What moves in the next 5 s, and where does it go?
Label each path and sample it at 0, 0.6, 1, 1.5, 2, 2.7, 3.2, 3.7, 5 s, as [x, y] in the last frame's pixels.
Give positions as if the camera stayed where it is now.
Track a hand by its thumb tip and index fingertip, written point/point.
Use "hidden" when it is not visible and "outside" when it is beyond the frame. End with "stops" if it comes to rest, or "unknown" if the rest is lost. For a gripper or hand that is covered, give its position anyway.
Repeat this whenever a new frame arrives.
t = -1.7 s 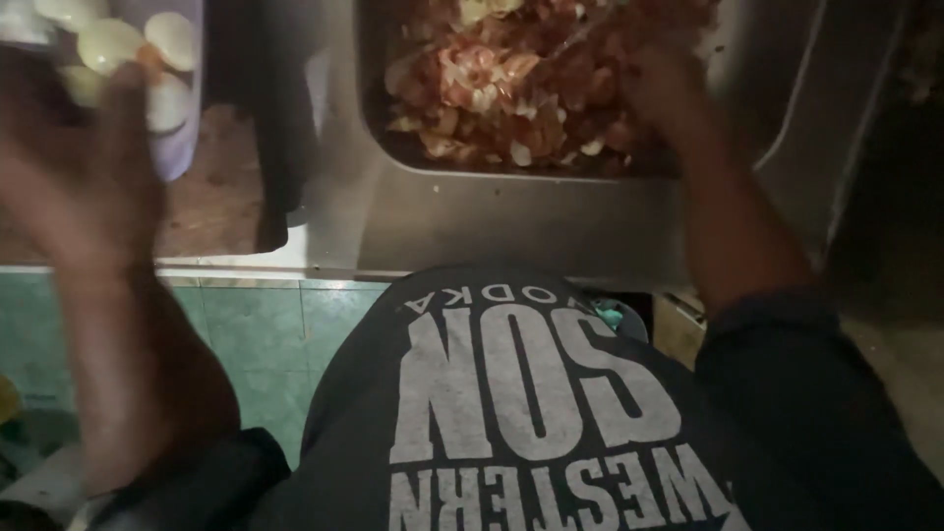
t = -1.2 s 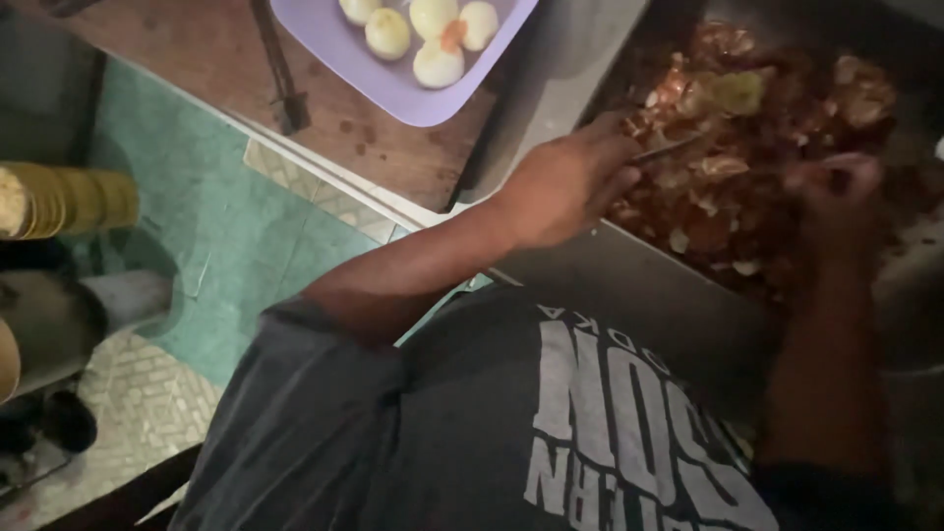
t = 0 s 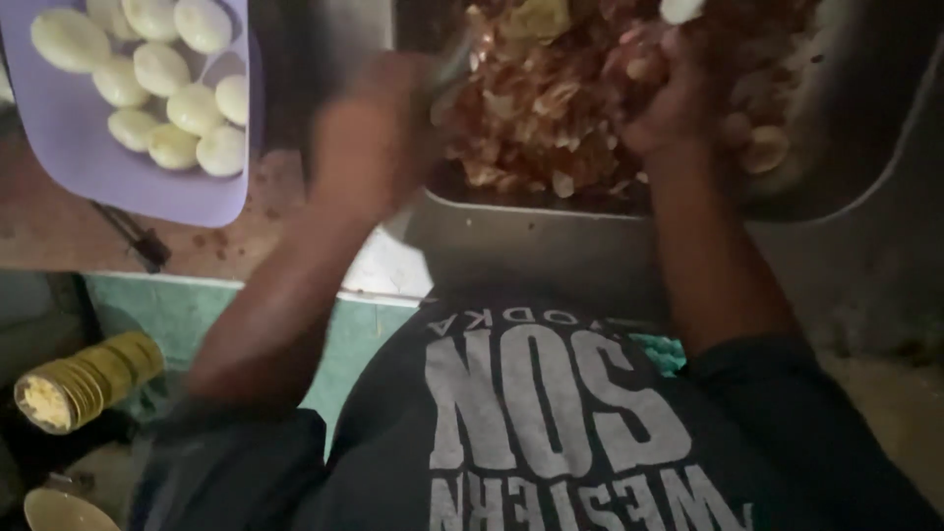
small kitchen knife: [447, 71] [667, 58] [647, 71] [619, 89] [594, 107] [625, 55] [632, 32] hidden [604, 38]
round onion: [640, 65] [671, 70] [660, 71] [632, 57] [646, 40] [640, 50] [638, 47] [633, 43] [619, 73]
left hand: [454, 119]/[430, 66] [671, 108]/[635, 58] [657, 106]/[614, 80] [622, 103]/[602, 85] [576, 121]/[567, 93] [643, 105]/[603, 60] [627, 61]/[620, 66] [599, 171]/[580, 137] [588, 64]/[557, 71]
right hand: [672, 33]/[629, 43] [650, 86]/[659, 71] [697, 28]/[651, 37] [643, 52]/[634, 39] [674, 46]/[670, 7] [655, 46]/[638, 33] [656, 62]/[663, 14] [640, 74]/[664, 31] [652, 70]/[625, 52]

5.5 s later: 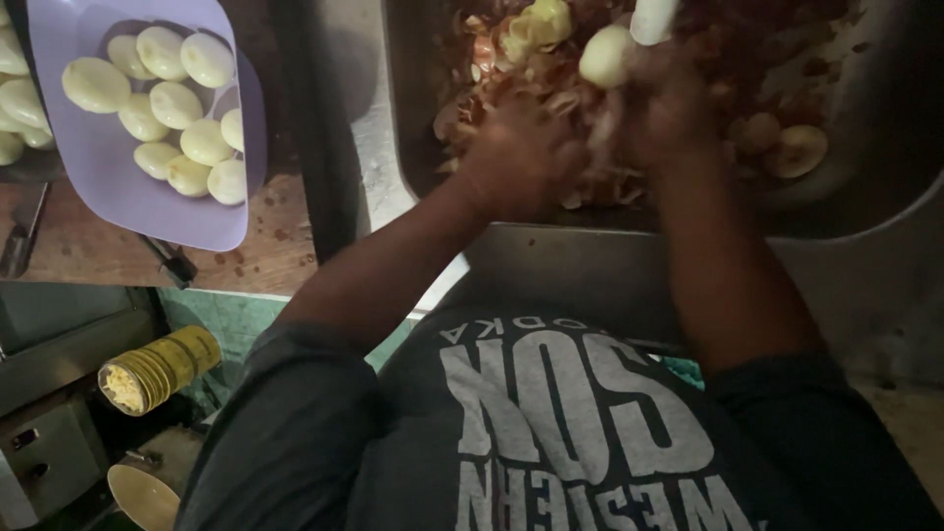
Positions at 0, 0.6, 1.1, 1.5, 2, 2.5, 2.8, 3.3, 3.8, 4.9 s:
small kitchen knife: [582, 48] [590, 61] [599, 75] [585, 71] [564, 65] [557, 57] [585, 54] [589, 42] [592, 31] [231, 141]
round onion: [608, 56] [618, 54] [609, 58] [611, 64] [612, 57] [613, 62] [612, 64] [620, 43] [611, 52] [174, 97]
left hand: [590, 166]/[572, 153] [596, 96]/[562, 67] [596, 85]/[563, 79] [552, 82]/[547, 113] [547, 97]/[529, 128] [556, 97]/[533, 74] [580, 86]/[558, 77] [589, 177]/[542, 156] [616, 88]/[591, 7] [286, 197]/[254, 142]
right hand: [624, 54]/[613, 38] [648, 49]/[606, 20] [643, 54]/[611, 25] [622, 65]/[606, 38] [622, 66]/[610, 57] [616, 79]/[618, 33] [596, 92]/[597, 53] [638, 53]/[638, 3] [618, 36]/[615, 32] [721, 133]/[704, 114]

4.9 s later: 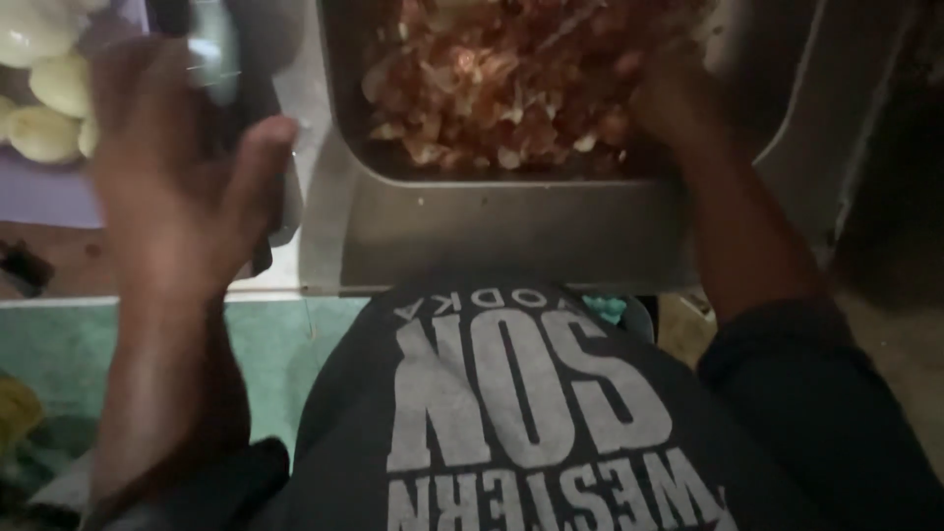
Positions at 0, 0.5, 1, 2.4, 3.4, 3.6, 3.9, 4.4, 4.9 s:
small kitchen knife: [211, 52] [450, 33] [537, 20] hidden [565, 3] [562, 5] [559, 12] outside [554, 0]
round onion: hidden [578, 5] [577, 22] outside [566, 22] [570, 19] [570, 20] outside outside
left hand: [294, 122]/[227, 62] [442, 75]/[444, 40] [533, 40]/[505, 61] [530, 106]/[514, 71] [582, 60]/[531, 14] [585, 63]/[542, 2] [574, 57]/[529, 20] [549, 15]/[512, 17] [547, 114]/[522, 99]
right hand: [644, 93]/[627, 78] outside/[587, 1] outside outside [572, 7]/outside [552, 35]/outside [583, 1]/outside outside outside

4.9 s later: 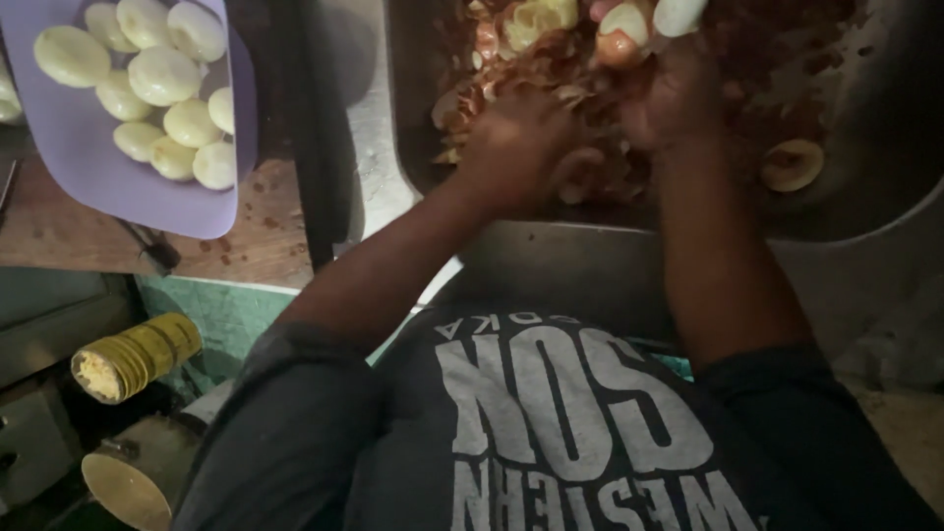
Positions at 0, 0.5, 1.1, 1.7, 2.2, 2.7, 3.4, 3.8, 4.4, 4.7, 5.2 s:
small kitchen knife: [610, 38] [616, 49] hidden hidden [583, 102] [615, 50] [599, 44] [595, 45] [589, 47] [612, 43] [604, 121]
round onion: [622, 34] [616, 46] [622, 38] [615, 48] [623, 30] [623, 38] [627, 43] [617, 48] [627, 37] [621, 37] [611, 56]
left hand: [596, 156]/[572, 138] [611, 76]/[575, 57] [586, 129]/[563, 90] [613, 91]/[586, 73] [581, 119]/[566, 72] [612, 71]/[594, 54] [595, 81]/[566, 52] [607, 86]/[574, 78] [582, 82]/[563, 40] [611, 72]/[571, 54] [606, 130]/[583, 108]
right hand: [643, 23]/[603, 15] [615, 47]/[615, 20] [641, 25]/[620, 9] [640, 29]/[609, 22] [647, 23]/[609, 26] [667, 29]/[614, 16] [674, 10]/[616, 14] [639, 30]/[641, 43] [649, 35]/[606, 22] [648, 47]/[655, 68] [647, 27]/[612, 31]

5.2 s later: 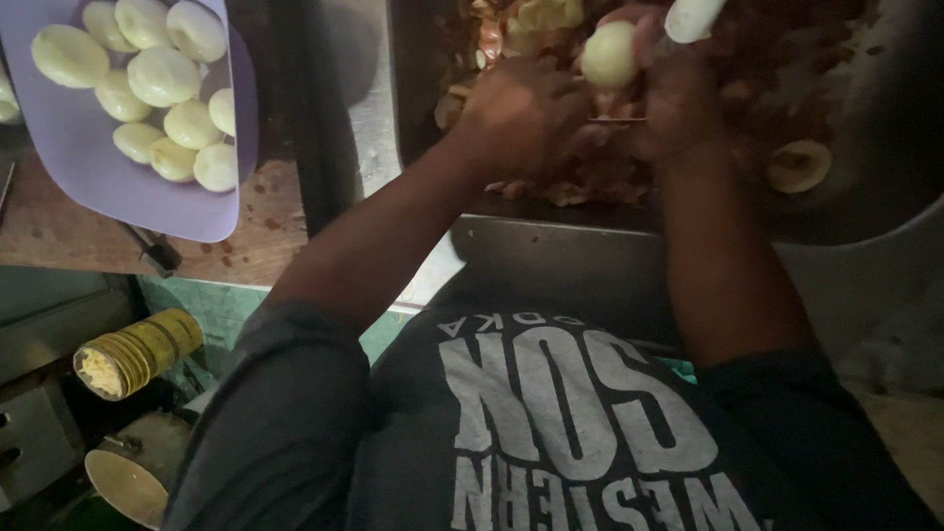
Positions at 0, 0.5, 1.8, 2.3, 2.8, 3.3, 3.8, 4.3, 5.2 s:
small kitchen knife: [605, 121] [578, 37] [685, 121] [144, 123] [364, 84] [543, 53] [585, 67] [594, 115] [609, 195]
round onion: [612, 55] [610, 48] [746, 133] [136, 88] [159, 130] [180, 167] stops
round onion: hidden hidden hidden hidden hidden [696, 76] [649, 54] [639, 74] [635, 36]
left hand: [607, 130]/[583, 108] [565, 71]/[547, 94] [677, 170]/[675, 96] [209, 90]/[118, 56] [310, 31]/[281, 38] [527, 114]/[531, 62] [563, 93]/[561, 83] [642, 129]/[596, 69] [610, 224]/[599, 160]
right hand: [649, 25]/[613, 29] [641, 29]/[589, 51] [753, 130]/[787, 95] [624, 136]/[627, 138] [805, 265]/[866, 220] [734, 80]/[713, 35] [692, 46]/[658, 21] [663, 55]/[642, 56] [646, 57]/[648, 56]

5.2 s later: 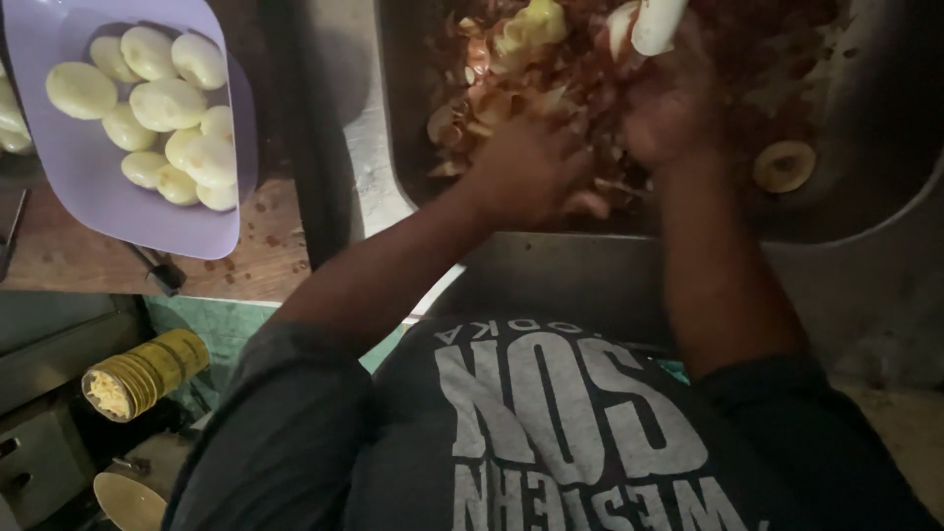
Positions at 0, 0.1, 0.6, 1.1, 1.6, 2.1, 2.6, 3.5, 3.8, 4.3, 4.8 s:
small kitchen knife: [608, 183] [607, 164] [606, 64] [605, 53] [611, 163] [593, 74] hidden hidden hidden [588, 60] [579, 43]
round onion: [625, 32] [616, 34] [618, 70] [605, 56] [614, 40] [599, 74] [609, 69] [606, 70] [604, 51] [603, 55] [609, 61]
left hand: [610, 210]/[597, 151] [597, 164]/[586, 125] [623, 118]/[570, 76] [596, 79]/[582, 75] [607, 214]/[582, 150] [591, 99]/[548, 79] [598, 168]/[588, 125] [604, 131]/[568, 99] [573, 165]/[565, 124] [592, 88]/[560, 70] [561, 69]/[532, 92]
right hand: [636, 51]/[639, 51] [636, 55]/[637, 9] [618, 81]/[607, 47] [625, 59]/[602, 30] [634, 39]/[622, 14] [626, 66]/[595, 42] [623, 53]/[608, 35] [627, 53]/[595, 45] [628, 50]/[607, 35] [620, 66]/[607, 33] [645, 62]/[613, 40]

